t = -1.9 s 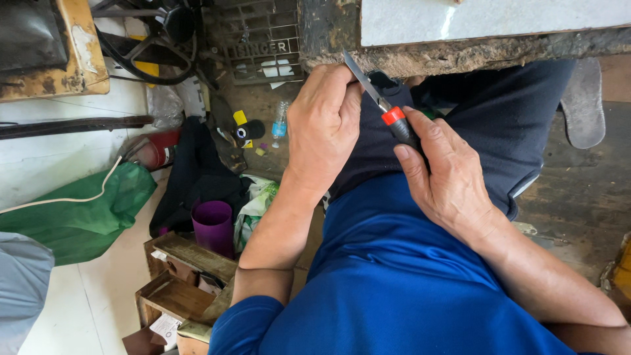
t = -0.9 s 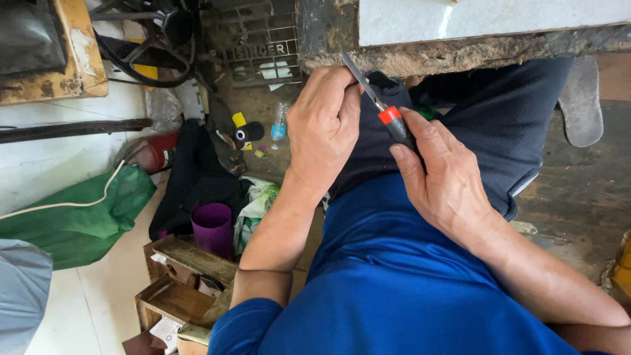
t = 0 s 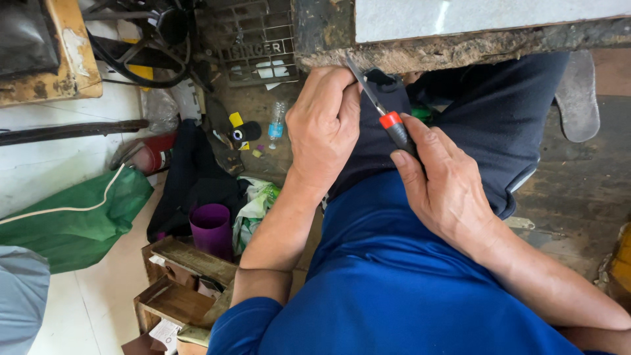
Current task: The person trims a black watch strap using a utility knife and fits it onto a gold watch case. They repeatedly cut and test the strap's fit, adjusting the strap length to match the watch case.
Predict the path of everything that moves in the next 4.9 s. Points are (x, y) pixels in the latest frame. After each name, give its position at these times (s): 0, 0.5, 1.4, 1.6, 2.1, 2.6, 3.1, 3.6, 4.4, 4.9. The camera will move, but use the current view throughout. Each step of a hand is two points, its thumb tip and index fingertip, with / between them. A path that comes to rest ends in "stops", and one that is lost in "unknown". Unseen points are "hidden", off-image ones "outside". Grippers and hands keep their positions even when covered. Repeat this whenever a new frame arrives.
red and black utility knife: (392, 122) (394, 128) (394, 128) (393, 127) (406, 123) (393, 115) (396, 120) (397, 128) (399, 116) (398, 119)
right hand: (399, 156)/(405, 115) (400, 163)/(407, 122) (401, 162)/(408, 121) (400, 162)/(408, 121) (414, 154)/(410, 123) (407, 136)/(394, 121) (409, 142)/(399, 122) (410, 151)/(400, 131) (410, 139)/(401, 118) (409, 142)/(401, 121)

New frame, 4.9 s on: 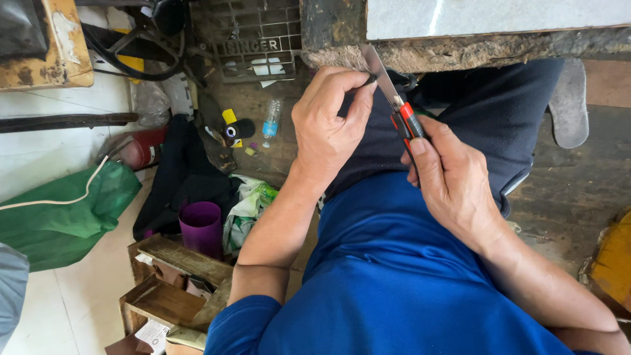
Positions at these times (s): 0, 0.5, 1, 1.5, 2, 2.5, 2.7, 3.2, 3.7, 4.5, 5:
red and black utility knife: (405, 117) (409, 122) (406, 127) (407, 123) (407, 122) (405, 125) (404, 129) (403, 118) (424, 116) (463, 79) (471, 99)
black watch strap: (371, 79) (370, 79) hidden hidden hidden hidden hidden hidden (373, 79) (420, 117) (427, 132)
left hand: (371, 80)/(367, 82) (370, 79)/(366, 82) (365, 81)/(362, 87) (366, 78)/(368, 87) (364, 78)/(369, 85) (363, 80)/(370, 87) (361, 81)/(370, 88) (359, 84)/(371, 87) (369, 79)/(370, 83) (405, 122)/(403, 109) (416, 121)/(410, 126)
right hand: (416, 141)/(407, 120) (422, 146)/(409, 124) (414, 157)/(419, 119) (420, 151)/(418, 117) (416, 152)/(420, 117) (411, 155)/(422, 118) (409, 159)/(421, 121) (407, 148)/(422, 111) (442, 141)/(427, 117) (424, 124)/(453, 96) (434, 138)/(460, 110)

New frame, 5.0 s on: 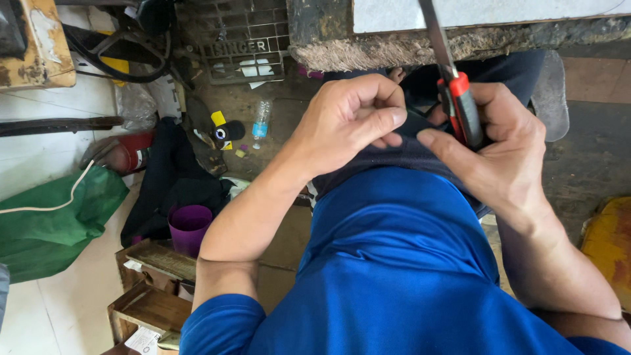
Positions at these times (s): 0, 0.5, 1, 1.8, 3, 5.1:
red and black utility knife: (457, 91) (468, 84) (475, 97) (473, 100) (472, 93) outside
black watch strap: (416, 124) (426, 124) (426, 121) (418, 126) (422, 124) outside
left hand: (405, 113)/(400, 118) (410, 122)/(413, 114) (384, 98)/(387, 119) (395, 106)/(410, 115) (410, 120)/(410, 104) (407, 7)/outside
right hand: (423, 131)/(447, 102) (436, 132)/(448, 106) (436, 130)/(458, 109) (427, 135)/(450, 113) (435, 135)/(438, 121) outside

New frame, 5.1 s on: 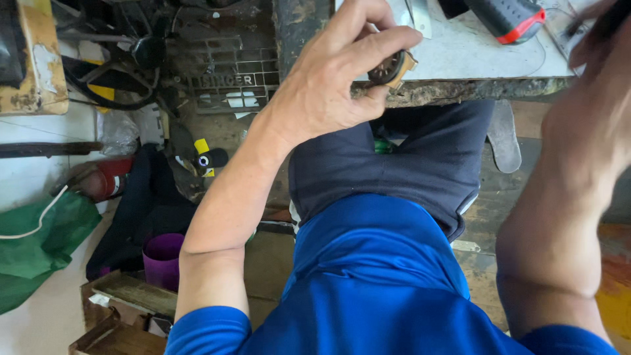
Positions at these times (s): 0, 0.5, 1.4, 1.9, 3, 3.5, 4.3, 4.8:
black watch strap: (601, 30) (431, 121) (434, 112) (436, 111) (434, 114) (432, 116) (434, 110) (433, 109)
gold watch case with dark dial: (388, 68) (408, 86) stops
left hand: (379, 64)/(415, 39) (381, 94)/(439, 63) (384, 99)/(440, 65) (408, 103)/(441, 64) (401, 103)/(439, 63) stops
right hand: (607, 45)/(585, 28) (434, 122)/(442, 121) (432, 110)/(435, 109) (434, 101)/(437, 109) (431, 107)/(429, 102) (426, 105)/(422, 110) (431, 103)/(433, 109) (431, 103)/(431, 113)

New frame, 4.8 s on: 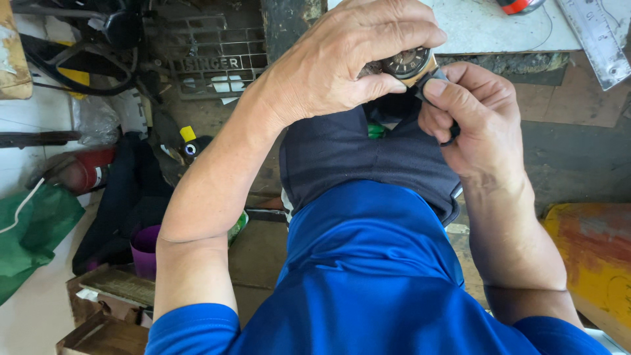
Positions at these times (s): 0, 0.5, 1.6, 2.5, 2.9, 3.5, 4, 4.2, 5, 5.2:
gold watch case with dark dial: (408, 62) (409, 59) (407, 52) stops
left hand: (405, 82)/(439, 41) (400, 80)/(439, 35) (406, 73)/(438, 26) stops
right hand: (432, 82)/(432, 94) (436, 75)/(436, 81) (427, 79)/(435, 82) (427, 85)/(421, 79) (426, 87)/(416, 77) (434, 93)/(418, 70) (436, 92)/(420, 71) stops

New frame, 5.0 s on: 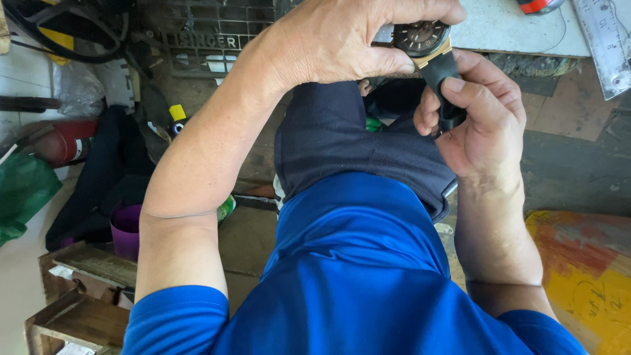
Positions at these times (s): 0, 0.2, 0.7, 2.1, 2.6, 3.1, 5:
right hand: (451, 85)/(437, 61) (452, 85)/(439, 62) (453, 83)/(441, 63) (446, 76)/(443, 72) (448, 74)/(440, 64) (443, 71)/(439, 59) (450, 67)/(441, 56)

